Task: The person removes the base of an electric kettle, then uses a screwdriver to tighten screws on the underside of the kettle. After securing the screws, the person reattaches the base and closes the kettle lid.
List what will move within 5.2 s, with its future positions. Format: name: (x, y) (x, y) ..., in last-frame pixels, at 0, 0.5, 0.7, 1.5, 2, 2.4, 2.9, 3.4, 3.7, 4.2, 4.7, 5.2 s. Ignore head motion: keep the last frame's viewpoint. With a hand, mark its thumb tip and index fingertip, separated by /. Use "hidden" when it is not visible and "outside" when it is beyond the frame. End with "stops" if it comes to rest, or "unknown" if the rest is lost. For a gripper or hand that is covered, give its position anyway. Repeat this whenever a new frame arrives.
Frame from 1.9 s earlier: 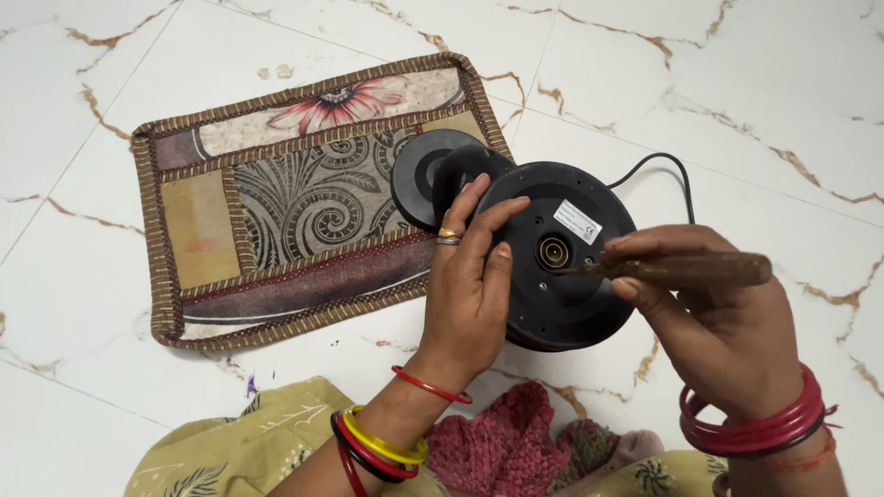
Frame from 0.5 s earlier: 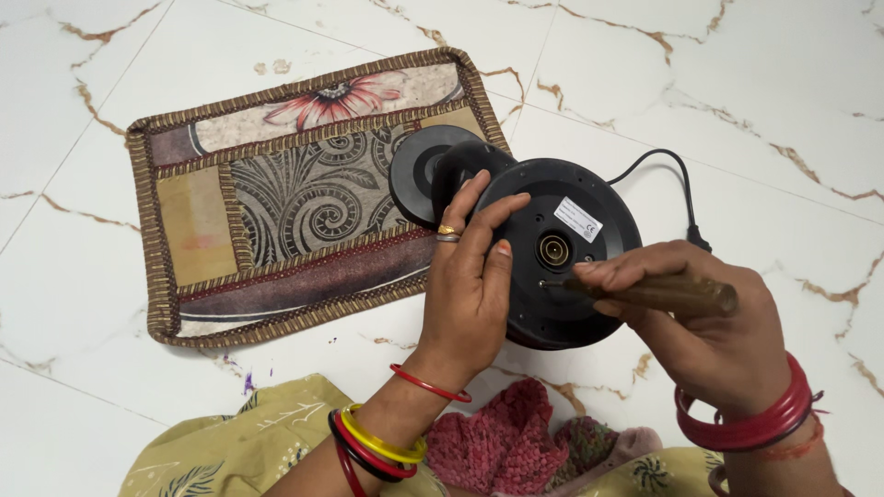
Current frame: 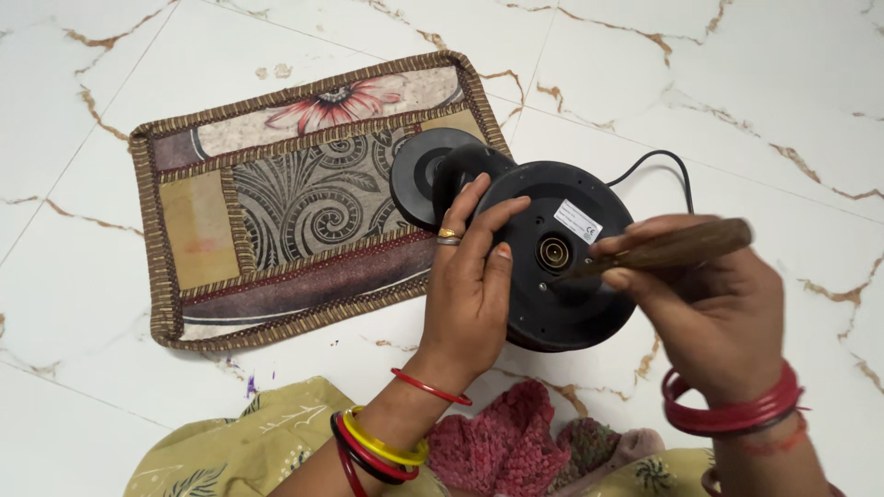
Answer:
screwdriver with brown handle: (656, 251) (710, 249) (695, 253) (676, 275) (670, 242) (712, 237) (708, 246) (704, 245) (700, 242) (698, 243) (705, 249) (685, 256)
right hand: (619, 276)/(637, 234) (677, 264)/(691, 232) (666, 270)/(675, 242) (643, 283)/(645, 261) (629, 253)/(657, 244) (681, 256)/(691, 216) (676, 266)/(697, 224) (667, 260)/(695, 226) (659, 256)/(700, 221) (654, 254)/(699, 218) (665, 268)/(657, 240) (639, 264)/(648, 249)

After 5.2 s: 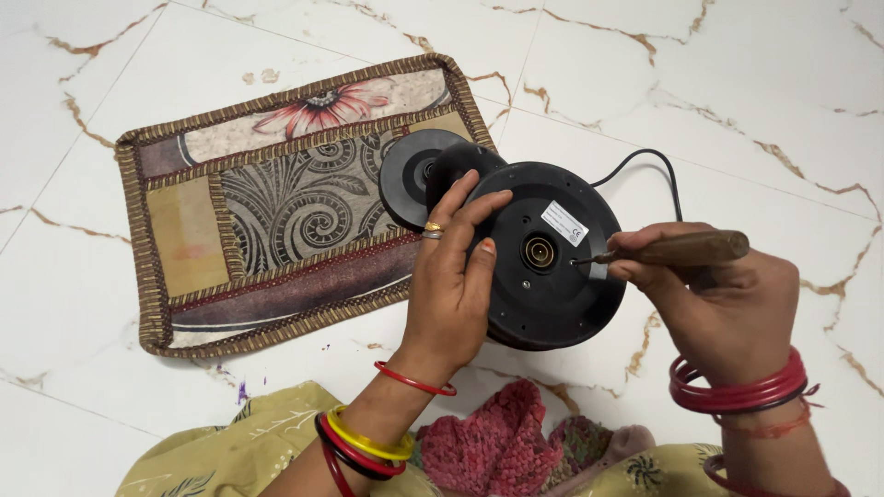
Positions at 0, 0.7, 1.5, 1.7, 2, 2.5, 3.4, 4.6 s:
screwdriver with brown handle: (667, 251) (668, 241) (671, 234) (658, 237) (682, 225) (670, 242) (681, 227) (640, 265)
right hand: (623, 261)/(631, 245) (614, 252)/(635, 232) (632, 254)/(632, 232) (621, 255)/(629, 235) (646, 247)/(644, 217) (636, 255)/(624, 237) (625, 250)/(634, 221) (610, 286)/(614, 256)

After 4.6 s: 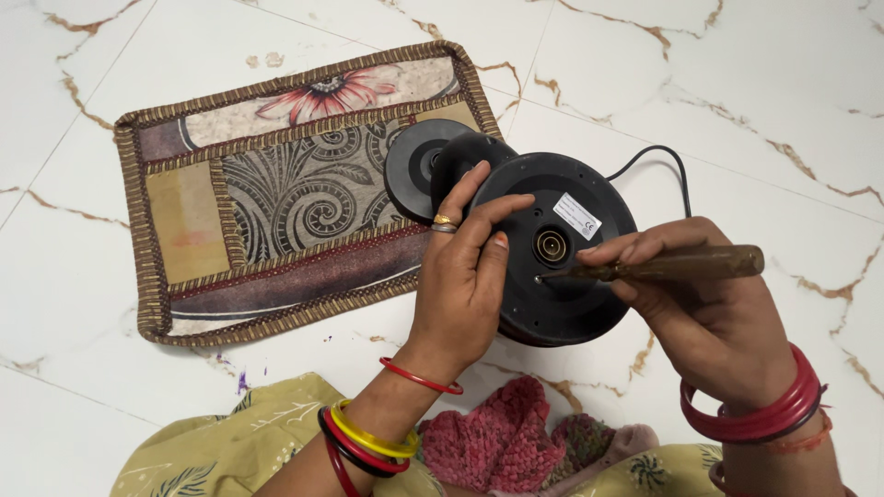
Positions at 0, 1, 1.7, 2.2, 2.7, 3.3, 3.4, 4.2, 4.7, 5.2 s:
screwdriver with brown handle: (660, 266) (643, 274) (629, 289) (665, 242) (653, 244) (655, 242) (655, 242) (657, 257) (663, 249) (711, 242)
right hand: (627, 288)/(633, 257) (606, 287)/(609, 264) (578, 292)/(594, 277) (618, 263)/(643, 226) (604, 267)/(632, 233) (606, 265)/(637, 223) (605, 264)/(637, 225) (607, 278)/(606, 254) (608, 264)/(621, 240) (666, 258)/(669, 229)

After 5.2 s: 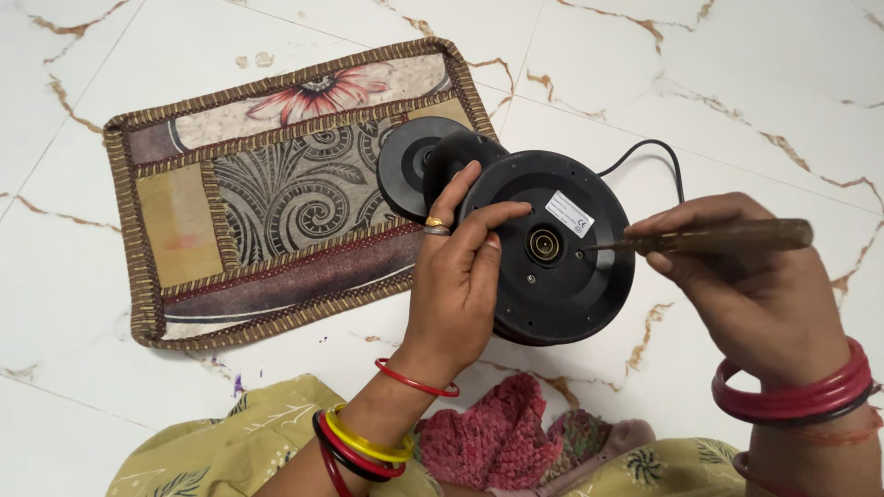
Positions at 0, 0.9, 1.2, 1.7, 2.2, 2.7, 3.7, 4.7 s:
screwdriver with brown handle: (702, 240) (697, 250) (699, 258) (700, 256) (697, 261) (689, 265) (700, 224) (685, 238)
right hand: (658, 257)/(661, 228) (659, 265)/(663, 250) (664, 270)/(663, 261) (660, 265)/(661, 256) (662, 271)/(654, 259) (646, 269)/(642, 253) (640, 245)/(663, 221) (644, 268)/(642, 246)

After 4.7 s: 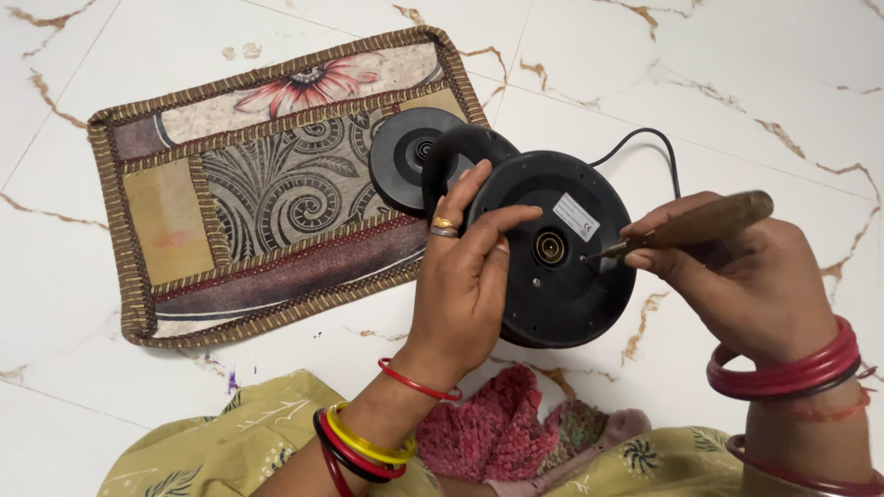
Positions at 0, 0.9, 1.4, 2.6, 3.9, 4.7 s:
steel electric kettle with black lid and handle: (544, 247) (536, 241) (534, 246) (520, 249) (531, 241) (567, 259)
screwdriver with brown handle: (684, 229) (756, 225) (611, 236) (305, 197) (348, 183) (348, 183)
left hand: (497, 243)/(531, 214) (486, 236)/(516, 206) (514, 255)/(525, 206) (327, 223)/(329, 223) (436, 226)/(420, 200) (446, 219)/(450, 224)
right hand: (642, 261)/(640, 239) (650, 230)/(673, 204) (555, 255)/(576, 229) (530, 291)/(543, 237) (584, 240)/(625, 175) (755, 190)/(666, 198)

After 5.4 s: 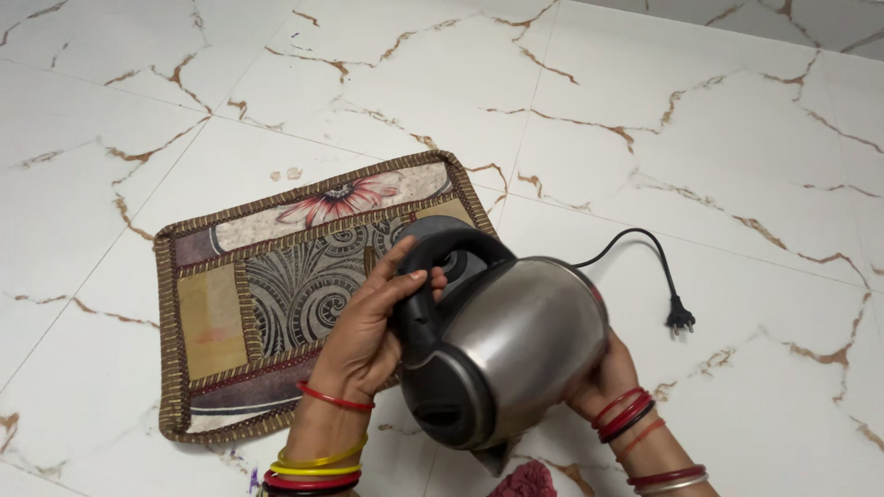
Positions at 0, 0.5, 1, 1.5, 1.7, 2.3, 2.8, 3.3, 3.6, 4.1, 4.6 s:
steel electric kettle with black lid and handle: (508, 348) (525, 348) (521, 335) (521, 327) (517, 327) (515, 357) (519, 360) (517, 357) (525, 366) (517, 356) (531, 373)
left hand: (415, 274)/(413, 238) (439, 279)/(424, 246) (433, 278)/(417, 251) (431, 274)/(413, 249) (427, 273)/(410, 247) (467, 273)/(436, 250) (478, 280)/(455, 246) (469, 292)/(475, 252) (465, 298)/(494, 266) (494, 299)/(494, 276) (518, 348)/(517, 301)
right hand: (597, 314)/(560, 312) (572, 321)/(546, 327) (573, 316)/(548, 317) (593, 295)/(556, 288) (592, 295)/(556, 281) (571, 376)/(558, 309) (562, 419)/(550, 278) (541, 430)/(532, 307) (597, 378)/(558, 298) (580, 288)/(557, 299) (596, 285)/(551, 272)

